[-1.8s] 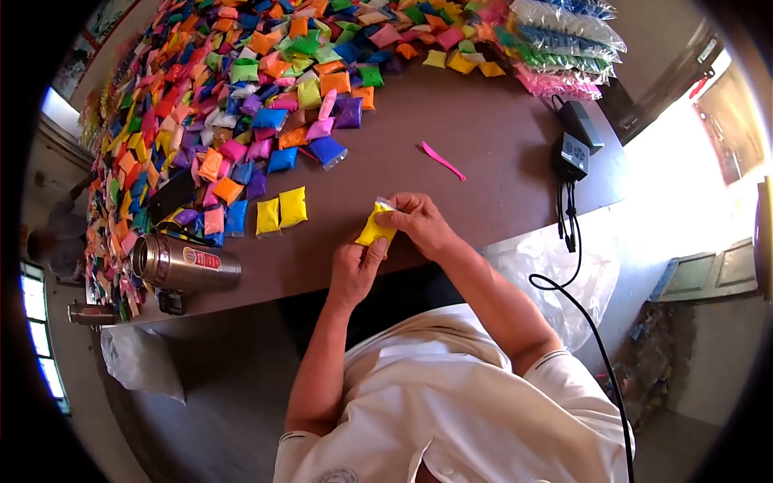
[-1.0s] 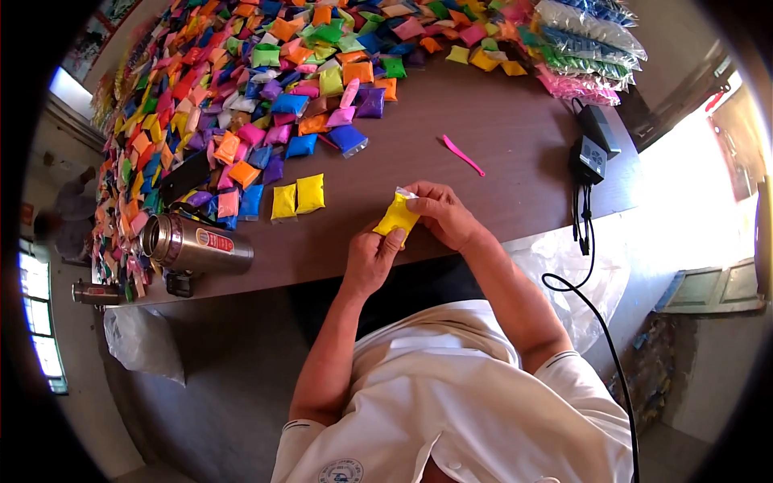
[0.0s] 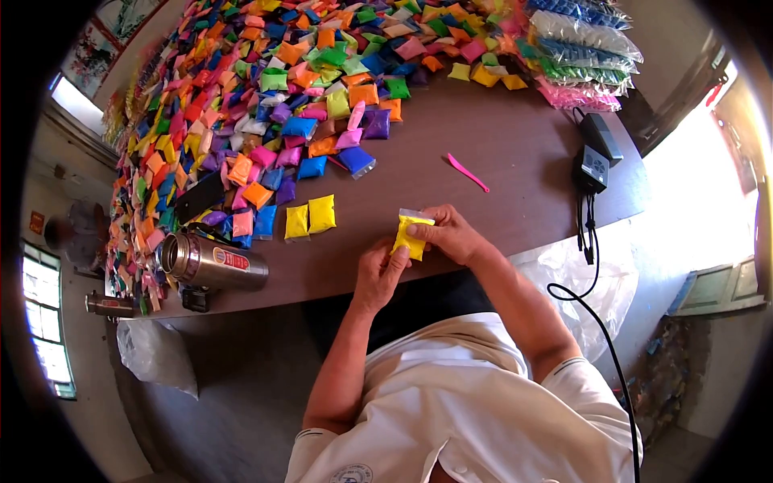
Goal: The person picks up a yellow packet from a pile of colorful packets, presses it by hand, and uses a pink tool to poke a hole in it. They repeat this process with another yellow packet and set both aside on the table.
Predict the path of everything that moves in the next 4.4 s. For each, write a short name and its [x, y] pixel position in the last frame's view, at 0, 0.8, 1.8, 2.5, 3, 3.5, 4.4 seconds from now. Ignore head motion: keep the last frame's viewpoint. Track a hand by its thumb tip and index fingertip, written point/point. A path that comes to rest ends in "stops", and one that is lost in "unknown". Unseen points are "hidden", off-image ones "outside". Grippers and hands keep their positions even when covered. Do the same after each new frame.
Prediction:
right hand: [410, 229]/[404, 235] [406, 230]/[403, 239] [407, 235]/[404, 232] [416, 256]/[390, 227] [407, 238]/[404, 241] [406, 234]/[403, 230] [420, 249]/[419, 239]

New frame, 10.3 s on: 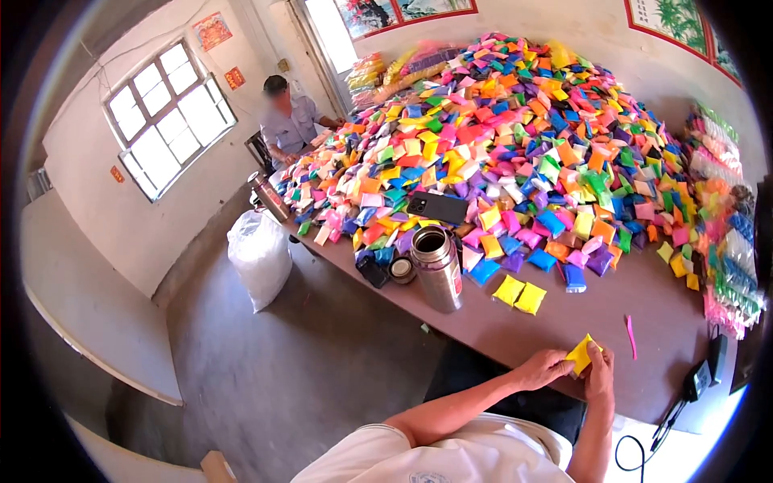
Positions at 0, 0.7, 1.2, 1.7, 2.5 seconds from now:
right hand: [595, 341]/[587, 343] [587, 345]/[578, 346] [584, 350]/[575, 351] [582, 353]/[575, 356] [584, 346]/[582, 342]

